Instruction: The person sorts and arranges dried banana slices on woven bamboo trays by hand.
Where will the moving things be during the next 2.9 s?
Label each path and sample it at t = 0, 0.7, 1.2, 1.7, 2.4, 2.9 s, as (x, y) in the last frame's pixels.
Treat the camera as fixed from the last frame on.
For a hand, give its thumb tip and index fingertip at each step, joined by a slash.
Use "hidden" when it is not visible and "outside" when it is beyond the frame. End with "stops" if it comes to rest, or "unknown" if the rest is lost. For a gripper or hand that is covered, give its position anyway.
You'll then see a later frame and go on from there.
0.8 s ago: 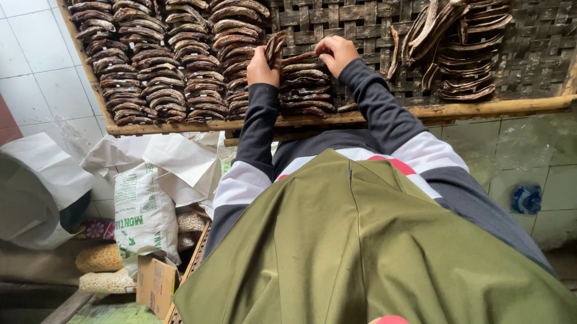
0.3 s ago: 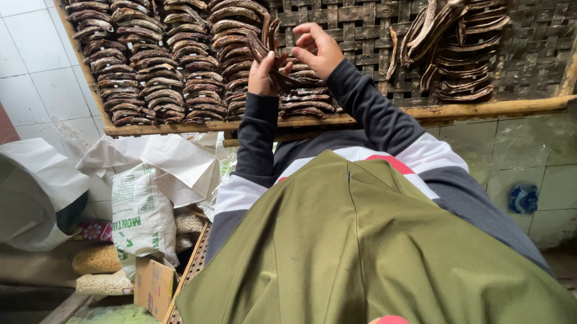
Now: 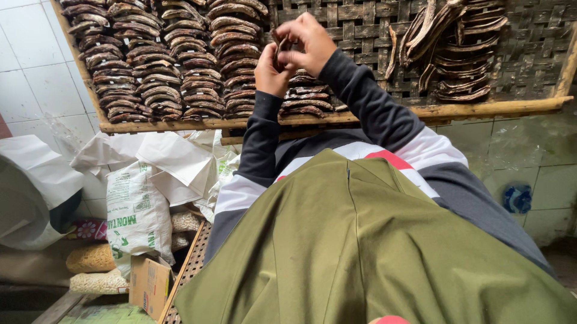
bunch of dried banana slices: (280, 52) (305, 61) (296, 68) (273, 63) (240, 84) (238, 46)
small dark dried banana piece: hidden (360, 74) (341, 102) stops
long curved dried banana slice: hidden hidden hidden (304, 66) (283, 37) (274, 26)
left hand: (298, 61)/(284, 47) (311, 73)/(308, 61) (298, 75)/(297, 67) (281, 69)/(278, 62) (235, 75)/(230, 70) (248, 45)/(245, 47)
right hand: (284, 53)/(284, 34) (360, 80)/(364, 76) (350, 101)/(349, 97) (314, 49)/(319, 43) (288, 31)/(293, 28) (300, 35)/(300, 29)

